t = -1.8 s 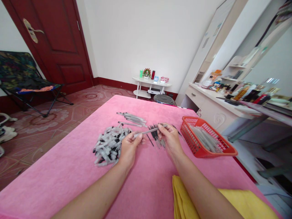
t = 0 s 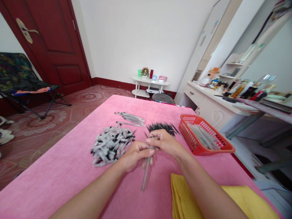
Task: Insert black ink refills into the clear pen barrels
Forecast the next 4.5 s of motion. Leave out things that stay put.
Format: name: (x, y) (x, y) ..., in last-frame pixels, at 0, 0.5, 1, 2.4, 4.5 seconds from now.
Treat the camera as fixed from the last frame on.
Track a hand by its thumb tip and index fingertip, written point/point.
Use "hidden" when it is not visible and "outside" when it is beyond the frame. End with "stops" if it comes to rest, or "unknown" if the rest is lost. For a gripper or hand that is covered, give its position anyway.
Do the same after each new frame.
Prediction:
clear pen barrel: (147, 167) (135, 174) (138, 139) (131, 126) (128, 129)
left hand: (154, 151)/(154, 160) (146, 152)/(147, 162) (148, 140)/(149, 132) (134, 126)/(138, 127) (151, 143)/(153, 150)
right hand: (146, 141)/(152, 145) (149, 147)/(151, 148) (151, 130)/(153, 133) (140, 142)/(137, 129) (133, 140)/(128, 135)

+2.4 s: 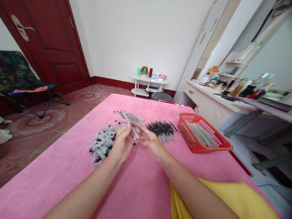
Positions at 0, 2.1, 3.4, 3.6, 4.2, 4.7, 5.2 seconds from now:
clear pen barrel: hidden hidden (129, 122) (138, 114) (136, 132) (132, 126) (148, 146)
left hand: (133, 124)/(137, 126) (150, 142)/(152, 148) (146, 137)/(149, 142) (143, 134)/(147, 138) (141, 134)/(144, 134) (136, 129)/(136, 130) (149, 142)/(151, 148)
right hand: (139, 141)/(136, 127) (132, 139)/(127, 133) (140, 123)/(140, 122) (144, 124)/(144, 124) (143, 141)/(142, 149) (135, 156)/(134, 154) (157, 127)/(154, 128)

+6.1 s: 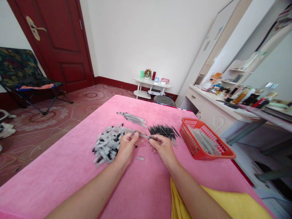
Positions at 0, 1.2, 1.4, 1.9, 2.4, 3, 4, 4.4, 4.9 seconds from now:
clear pen barrel: (136, 133) (135, 134) (135, 134) (135, 134) (135, 134) (133, 133) (160, 160) (140, 138) (141, 138)
black ink refill: hidden hidden hidden hidden hidden (149, 141) (163, 128) (160, 128) (172, 125)
left hand: (140, 134)/(142, 133) (139, 134)/(141, 135) (139, 134)/(141, 134) (140, 134)/(141, 135) (139, 134)/(140, 134) (137, 132)/(139, 133) (162, 153)/(165, 161) (143, 136)/(145, 138) (144, 137)/(147, 139)
right hand: (150, 139)/(149, 140) (149, 139)/(150, 142) (150, 138)/(149, 143) (149, 140)/(149, 143) (148, 141)/(149, 139) (153, 141)/(151, 142) (165, 136)/(166, 142) (162, 135)/(162, 143) unknown

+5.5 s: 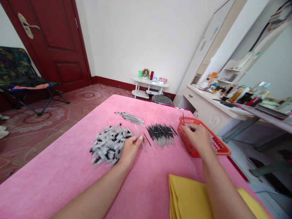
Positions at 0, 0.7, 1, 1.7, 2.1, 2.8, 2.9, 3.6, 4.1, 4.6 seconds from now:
clear pen barrel: (140, 137) (146, 139) (180, 120) hidden hidden hidden hidden hidden hidden hidden
clear pen barrel: hidden hidden hidden hidden hidden hidden hidden (135, 121) (137, 128) (136, 133)
black ink refill: (184, 120) (152, 142) (185, 127) (150, 137) (164, 132) (168, 128) hidden hidden hidden hidden
left hand: (143, 137)/(146, 139) (148, 139)/(153, 140) (147, 138)/(151, 138) (158, 156)/(154, 165) (157, 158)/(155, 163) (155, 154)/(155, 159) (152, 150)/(153, 152) (146, 145)/(148, 142) (137, 133)/(141, 129) (141, 136)/(142, 137)
right hand: (185, 128)/(186, 134) (147, 146)/(148, 151) (178, 129)/(179, 131) (153, 142)/(147, 139) (165, 135)/(165, 133) (167, 129)/(168, 131) (165, 128)/(167, 130) (141, 126)/(144, 125) (146, 135)/(147, 136) (145, 145)/(146, 151)

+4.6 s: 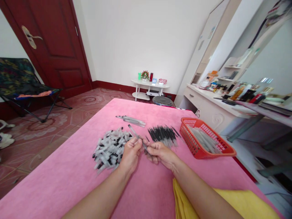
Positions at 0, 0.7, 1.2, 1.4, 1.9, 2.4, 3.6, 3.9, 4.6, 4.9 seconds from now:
clear pen barrel: (138, 137) (138, 136) (135, 136) (139, 135) (131, 132) (132, 132) (140, 139) (136, 137) stops
left hand: (143, 140)/(144, 141) (143, 138)/(144, 140) (144, 139)/(143, 138) (144, 138)/(144, 139) (142, 136)/(141, 137) (139, 135)/(140, 134) (147, 141)/(148, 136) (140, 137)/(143, 136) (141, 138)/(143, 138) (141, 138)/(142, 138)
right hand: (148, 149)/(149, 155) (144, 147)/(146, 155) (147, 147)/(146, 146) (144, 147)/(146, 157) (147, 150)/(148, 152) (145, 151)/(142, 146) (155, 138)/(155, 137) (149, 142)/(147, 147) (147, 145)/(147, 149) (147, 144)/(146, 151)

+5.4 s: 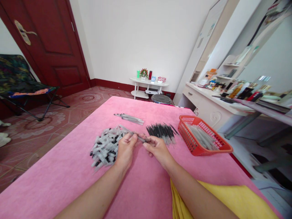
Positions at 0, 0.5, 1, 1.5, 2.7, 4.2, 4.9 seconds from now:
clear pen barrel: (133, 134) (133, 135) (133, 134) (133, 134) (132, 133) (151, 139) (192, 126)
left hand: (138, 135)/(140, 136) (138, 135)/(140, 136) (139, 136)/(141, 137) (139, 136)/(141, 136) (138, 135)/(140, 136) (153, 148)/(156, 153) (153, 148)/(155, 152)
right hand: (143, 142)/(144, 145) (146, 140)/(145, 147) (143, 145)/(145, 147) (144, 141)/(144, 149) (144, 146)/(145, 149) (150, 140)/(151, 146) (187, 124)/(191, 128)

